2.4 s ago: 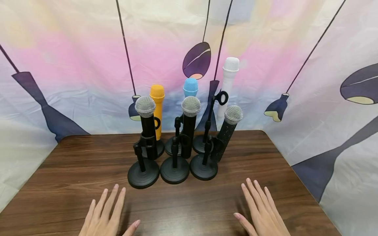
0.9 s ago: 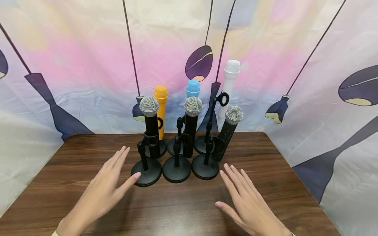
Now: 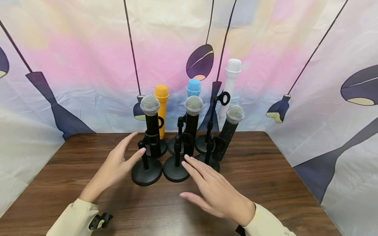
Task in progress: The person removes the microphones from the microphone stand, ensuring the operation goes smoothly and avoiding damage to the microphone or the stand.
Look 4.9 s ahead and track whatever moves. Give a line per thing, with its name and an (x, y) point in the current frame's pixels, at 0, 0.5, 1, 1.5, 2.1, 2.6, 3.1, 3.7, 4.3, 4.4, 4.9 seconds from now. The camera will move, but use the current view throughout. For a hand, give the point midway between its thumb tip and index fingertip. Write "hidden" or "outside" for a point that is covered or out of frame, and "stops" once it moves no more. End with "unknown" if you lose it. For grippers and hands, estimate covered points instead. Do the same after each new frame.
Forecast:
black microphone with silver mesh head: (152, 127) (152, 127) (152, 127) (152, 127) (152, 128) (152, 131) (153, 133) (156, 139) (161, 145) (163, 147) (173, 152)
black microphone stand with wide clip: (145, 161) (145, 161) (145, 161) (145, 160) (145, 162) (145, 165) (145, 167) (147, 173) (152, 180) (153, 182) (162, 186)
left hand: (136, 140) (140, 140) (141, 141) (141, 141) (141, 143) (142, 146) (142, 149) (143, 155) (148, 162) (149, 163) (159, 169)
right hand: (177, 179) (160, 166) (154, 154) (152, 144) (150, 135) (144, 138) (144, 142) (146, 146) (152, 154) (154, 155) (163, 160)

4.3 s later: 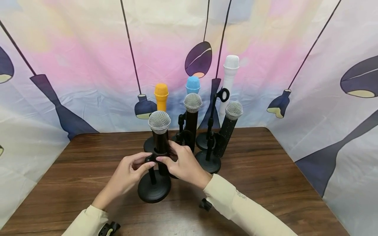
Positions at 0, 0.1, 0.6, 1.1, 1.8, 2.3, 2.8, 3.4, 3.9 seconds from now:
black microphone with silver mesh head: (161, 143) (163, 145) (173, 149) (179, 151) (189, 154) stops
black microphone stand with wide clip: (153, 176) (154, 178) (163, 182) (168, 184) (175, 187) stops
left hand: (149, 159) (151, 161) (161, 166) (166, 168) (175, 170) (177, 169) stops
right hand: (153, 151) (154, 152) (164, 157) (169, 160) (179, 163) (180, 163) (181, 159) (182, 158) (183, 156)

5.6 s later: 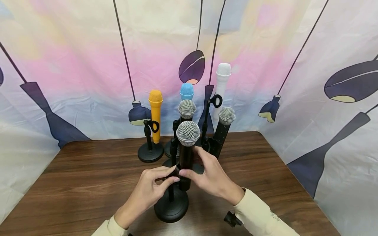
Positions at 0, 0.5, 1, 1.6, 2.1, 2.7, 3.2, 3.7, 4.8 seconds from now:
black microphone with silver mesh head: (187, 156) (186, 154) (187, 153) (187, 152) (188, 152) (189, 148) (189, 148) (190, 144) (190, 142)
right hand: (177, 163) (178, 161) (179, 162) (179, 161) (179, 163) (180, 157) stops

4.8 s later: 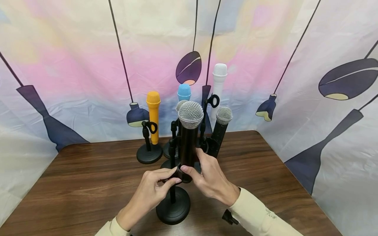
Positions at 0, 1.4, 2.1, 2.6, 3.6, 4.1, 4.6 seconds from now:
black microphone with silver mesh head: (188, 142) (190, 137) (191, 133) (193, 130) (193, 126) (196, 121) (205, 124)
right hand: (179, 159) (181, 154) (182, 149) (182, 146) (181, 143) (184, 142) (191, 147)

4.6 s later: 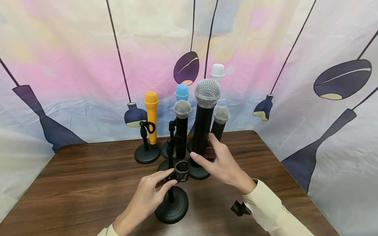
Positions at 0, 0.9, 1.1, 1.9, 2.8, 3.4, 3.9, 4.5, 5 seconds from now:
black microphone with silver mesh head: (203, 123) (224, 146) (229, 148) (234, 152) (233, 150) (229, 153) (227, 156) (225, 159) (224, 160)
black microphone stand with wide clip: (171, 195) (156, 194) (149, 192) (130, 184) (117, 175) (112, 167) (110, 163) (108, 159) (108, 158)
left hand: (171, 177) (153, 174) (145, 172) (121, 165) (106, 155) (100, 147) (98, 143) (97, 138) (96, 137)
right hand: (189, 146) (212, 164) (217, 167) (224, 169) (229, 164) (228, 164) (227, 166) (224, 169) (224, 170)

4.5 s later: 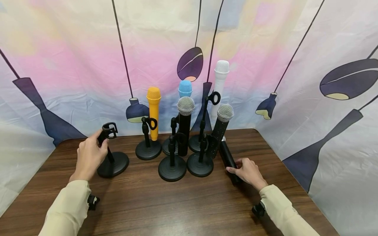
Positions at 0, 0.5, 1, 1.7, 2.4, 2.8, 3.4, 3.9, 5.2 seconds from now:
black microphone stand with ring holder: (147, 139) (147, 139) (147, 139) (147, 139) (147, 139) (147, 139) (148, 140) (148, 140) (145, 148)
left hand: (98, 134) (98, 133) (98, 135) (102, 145) (135, 137) (136, 128) (139, 122) (140, 122) (138, 136)
right hand: (226, 167) (225, 168) (226, 168) (230, 163) (219, 168) (206, 175) (191, 173) (188, 171) (182, 167)

